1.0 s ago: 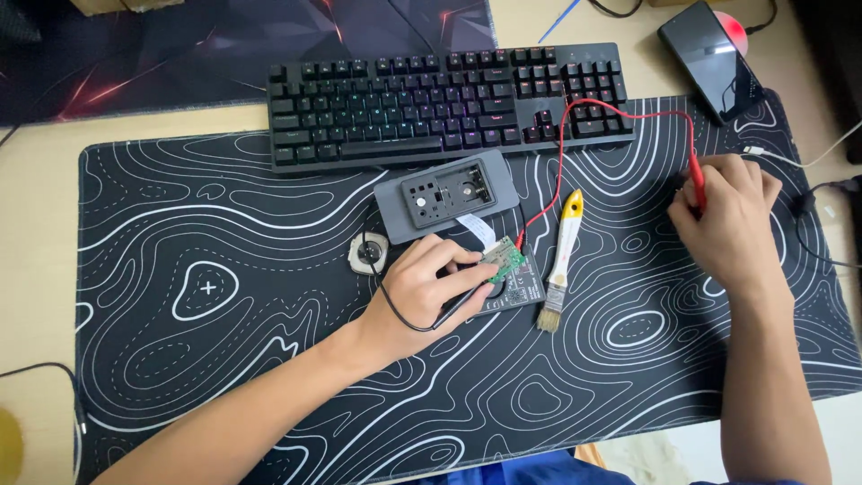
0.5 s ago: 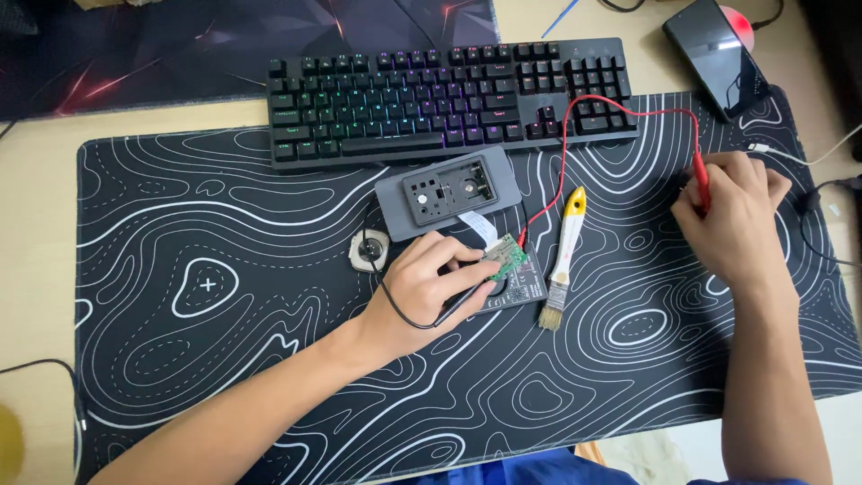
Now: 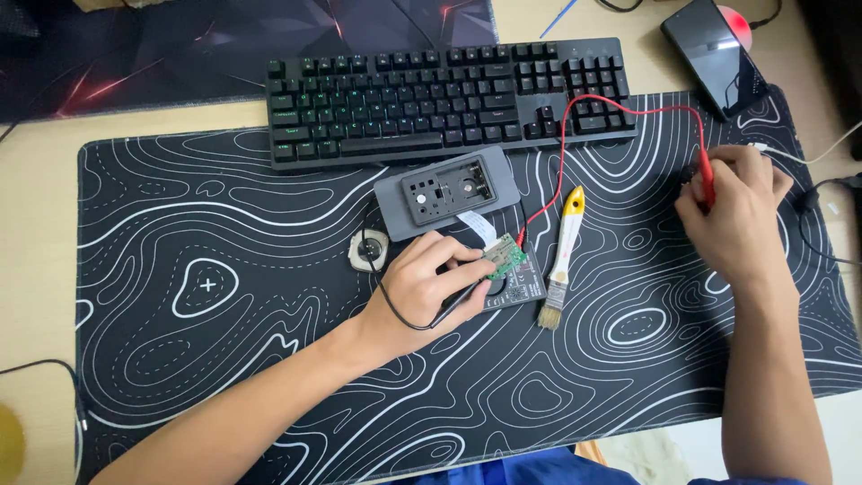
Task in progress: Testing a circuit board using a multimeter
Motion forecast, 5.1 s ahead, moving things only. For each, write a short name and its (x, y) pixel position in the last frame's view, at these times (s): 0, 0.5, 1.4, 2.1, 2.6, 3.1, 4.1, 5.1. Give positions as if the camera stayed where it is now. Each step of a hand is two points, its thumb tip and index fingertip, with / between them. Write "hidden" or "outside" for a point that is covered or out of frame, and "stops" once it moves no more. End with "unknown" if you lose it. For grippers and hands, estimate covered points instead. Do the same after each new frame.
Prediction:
red multimeter probe with lead: (707, 176) (769, 192) (752, 199) (743, 200) stops
right hand: (691, 195)/(707, 205) (717, 210)/(732, 171) (709, 214)/(749, 229) (707, 217)/(741, 227) (709, 217)/(741, 228) (708, 220)/(741, 229) (710, 224)/(740, 229) (719, 231)/(740, 228)

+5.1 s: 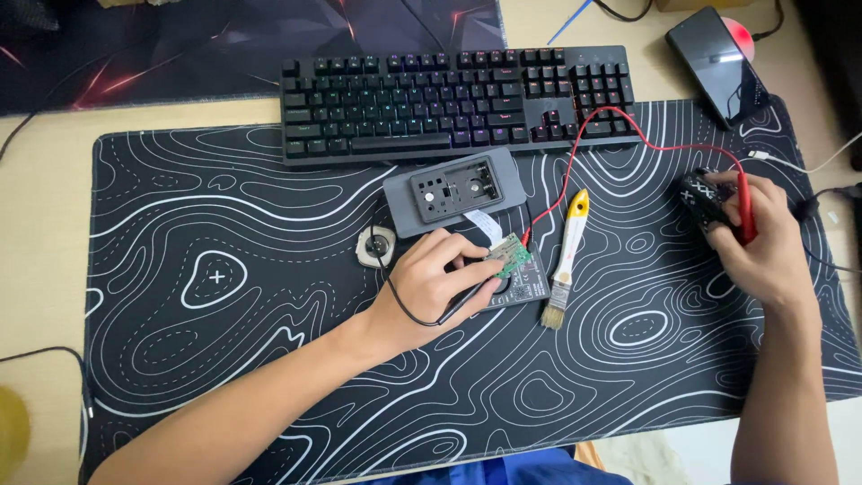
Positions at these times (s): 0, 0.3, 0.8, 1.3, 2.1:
red multimeter probe with lead: (745, 206) (746, 205) (741, 207) (727, 206) (741, 208)
right hand: (721, 236)/(743, 233) (720, 232)/(740, 229) (718, 235)/(743, 235) (710, 230)/(721, 229) (711, 218)/(730, 225)

